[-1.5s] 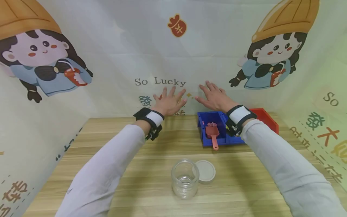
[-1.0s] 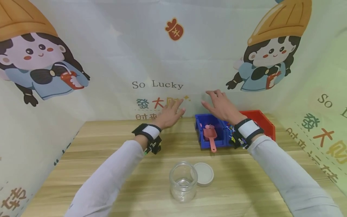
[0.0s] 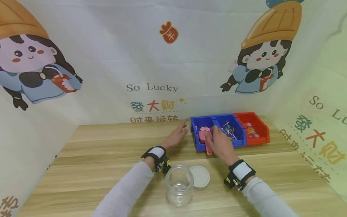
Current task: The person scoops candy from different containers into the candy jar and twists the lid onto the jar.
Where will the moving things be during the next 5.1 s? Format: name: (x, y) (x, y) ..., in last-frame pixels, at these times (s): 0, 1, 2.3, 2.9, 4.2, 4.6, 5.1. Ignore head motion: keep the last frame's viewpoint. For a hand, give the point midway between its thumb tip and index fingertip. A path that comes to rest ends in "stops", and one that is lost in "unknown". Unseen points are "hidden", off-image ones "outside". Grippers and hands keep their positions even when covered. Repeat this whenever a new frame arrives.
left hand: (183, 122) (191, 125) stops
right hand: (202, 132) (203, 139) (205, 129) (202, 125) (201, 127) (199, 127) (206, 124)

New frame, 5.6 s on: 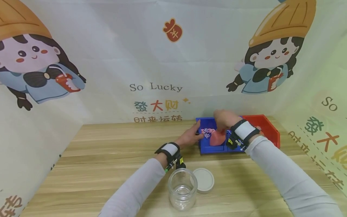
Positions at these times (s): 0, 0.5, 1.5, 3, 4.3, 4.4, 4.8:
pink plastic scoop: (218, 137) (217, 131) hidden (207, 130) (219, 128) (220, 128) (218, 139)
bunch of purple swirl lollipops: (207, 133) (207, 133) hidden (205, 128) (214, 125) (215, 125) (210, 135)
left hand: (196, 126) (196, 126) (197, 127) (196, 126) (186, 129) (186, 134) (178, 154)
right hand: (213, 126) (211, 122) (201, 129) (203, 133) (215, 136) (216, 137) (218, 144)

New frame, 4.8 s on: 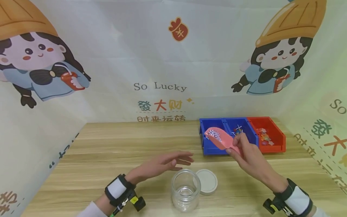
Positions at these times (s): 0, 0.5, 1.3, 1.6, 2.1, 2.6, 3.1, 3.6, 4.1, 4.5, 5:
pink plastic scoop: (222, 140) (208, 166) (199, 177) (197, 179) (195, 177) (195, 177) (195, 178) (195, 175) (223, 142) (247, 136) (254, 139)
bunch of purple swirl lollipops: (215, 136) (200, 166) (194, 177) (192, 178) (188, 179) (185, 191) stops
left hand: (182, 154) (179, 174) (181, 178) (182, 178) (181, 178) (181, 178) (182, 178) (181, 166) (180, 131) (189, 124) (197, 121)
right hand: (222, 145) (214, 160) (199, 167) (195, 169) (194, 170) (195, 170) (195, 171) (198, 166) (227, 140) (247, 134) (250, 136)

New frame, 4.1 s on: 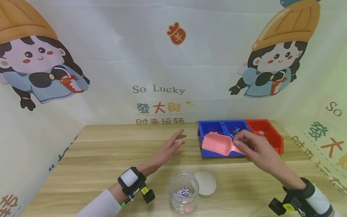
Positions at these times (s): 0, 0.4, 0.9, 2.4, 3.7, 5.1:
pink plastic scoop: (221, 144) (245, 138) (252, 141) (243, 133) (238, 135) (238, 132)
left hand: (179, 134) (187, 126) (196, 123) (199, 126) stops
right hand: (225, 142) (245, 136) (248, 138) (239, 126) (236, 135) (233, 134)

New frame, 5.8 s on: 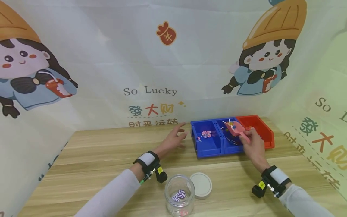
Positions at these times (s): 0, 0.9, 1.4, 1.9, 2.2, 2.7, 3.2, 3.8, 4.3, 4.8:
pink plastic scoop: (237, 130) (219, 145) (204, 168) (200, 180) (199, 180) (198, 179) (193, 179) (191, 181) (192, 181) (236, 136)
bunch of colorful ball lollipops: (232, 125) (211, 141) (198, 166) (193, 180) (191, 181) (189, 184) (180, 194) stops
left hand: (182, 127) (169, 155) (172, 179) (177, 184) (178, 184) (178, 183) (178, 183) (178, 182) (175, 180) (176, 143)
right hand: (234, 133) (220, 148) (209, 167) (204, 177) (204, 176) (201, 174) (197, 173) (198, 174) (198, 176) (239, 137)

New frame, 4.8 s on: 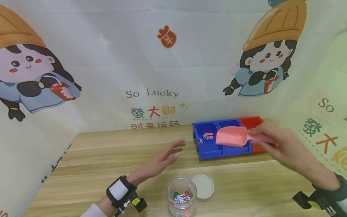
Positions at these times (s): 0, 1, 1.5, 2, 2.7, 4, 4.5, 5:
pink plastic scoop: (237, 137) (264, 137) (263, 130) (258, 129) (253, 129) (262, 124) (261, 125) (247, 132)
bunch of orange and pink candies: (255, 136) (255, 136) (252, 130) (249, 128) (246, 126) (254, 120) (254, 122) (236, 129)
left hand: (177, 145) (193, 127) (193, 128) (192, 128) (191, 129) (184, 126) (180, 136) (168, 151)
right hand: (240, 138) (256, 127) (257, 125) unknown

